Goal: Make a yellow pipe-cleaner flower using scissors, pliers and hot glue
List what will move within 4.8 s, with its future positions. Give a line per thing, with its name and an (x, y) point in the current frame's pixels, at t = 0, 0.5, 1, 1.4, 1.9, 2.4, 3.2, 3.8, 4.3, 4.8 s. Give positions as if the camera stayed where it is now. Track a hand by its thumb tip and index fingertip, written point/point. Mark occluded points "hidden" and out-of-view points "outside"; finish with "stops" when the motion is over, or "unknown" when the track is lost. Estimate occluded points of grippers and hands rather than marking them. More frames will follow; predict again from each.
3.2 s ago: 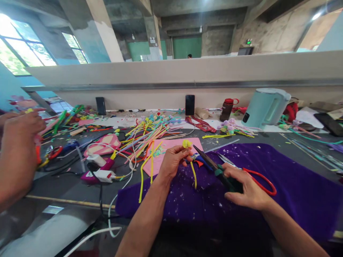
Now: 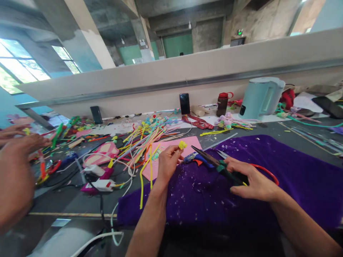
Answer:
right hand: (231, 188)/(233, 180) (227, 191)/(227, 182) (227, 190)/(227, 183) (226, 188)/(227, 183) (227, 187)/(228, 183) stops

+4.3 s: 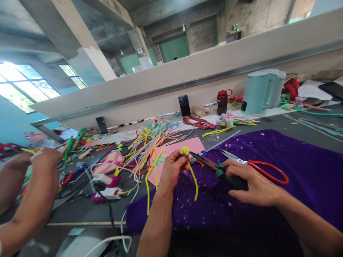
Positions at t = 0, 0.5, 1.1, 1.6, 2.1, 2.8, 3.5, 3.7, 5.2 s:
right hand: (234, 192)/(232, 185) (234, 191)/(234, 186) (235, 190)/(236, 184) (236, 191)/(238, 185) (235, 190)/(239, 187) (238, 192)/(241, 188) (235, 193)/(238, 186) (236, 192)/(238, 186) (241, 194)/(246, 187)

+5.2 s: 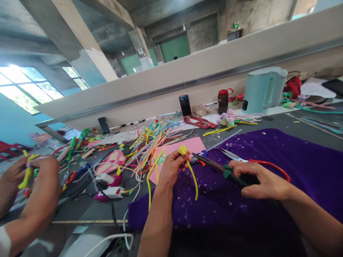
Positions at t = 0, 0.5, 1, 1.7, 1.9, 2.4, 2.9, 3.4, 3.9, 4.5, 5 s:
left hand: (188, 155)/(189, 154) (191, 158)/(192, 159) (193, 159)/(194, 160) (192, 158)/(194, 160) (192, 158)/(193, 160) (189, 156)/(189, 154) (187, 156)/(189, 156) (188, 157)/(190, 156) (190, 156)/(192, 157) (190, 155)/(194, 152) (191, 156)/(193, 156)
right hand: (241, 193)/(247, 186) (236, 197)/(240, 188) (234, 195)/(237, 187) (234, 191)/(240, 187) (235, 189)/(241, 188) (239, 195)/(244, 186) (240, 193)/(243, 184) (239, 193)/(241, 185) (234, 192)/(239, 185) stops

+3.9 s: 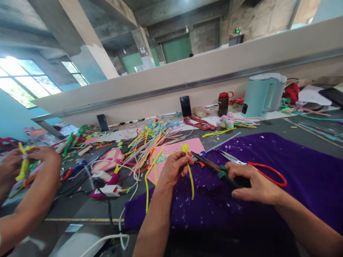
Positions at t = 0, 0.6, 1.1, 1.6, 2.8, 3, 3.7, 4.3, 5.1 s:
yellow pipe-cleaner flower: (185, 149) (183, 152) (184, 152) (188, 150) (187, 150) (188, 150) (189, 151) (191, 152) (183, 149)
green-handled long-nose pliers: (219, 170) (218, 169) (219, 169) (220, 168) (219, 169) (218, 169) (218, 170) (221, 171) (224, 164)
right hand: (232, 193)/(237, 187) (230, 194)/(234, 187) (231, 193)/(235, 187) (231, 190)/(235, 186) (231, 192)/(236, 187) (230, 192)/(235, 187) (230, 190)/(235, 187) (233, 187)/(239, 187) (235, 181)/(243, 181)

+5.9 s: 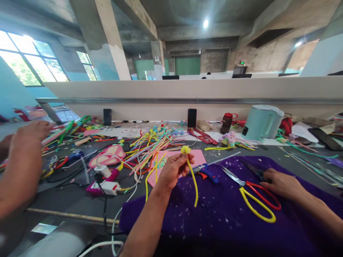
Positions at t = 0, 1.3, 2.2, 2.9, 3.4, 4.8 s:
yellow pipe-cleaner flower: (185, 151) (214, 172) (214, 172) (207, 166) (206, 166) (202, 161)
green-handled long-nose pliers: (258, 172) (262, 170) (262, 170) (266, 171) hidden (229, 167)
left hand: (188, 156)/(193, 158) (215, 177)/(214, 187) (214, 178)/(217, 183) (208, 173)/(208, 174) (208, 171)/(208, 178) (203, 168)/(202, 172)
right hand: (263, 182)/(268, 184) (221, 180)/(215, 168) (222, 179)/(216, 167) (274, 182)/(272, 177) unknown

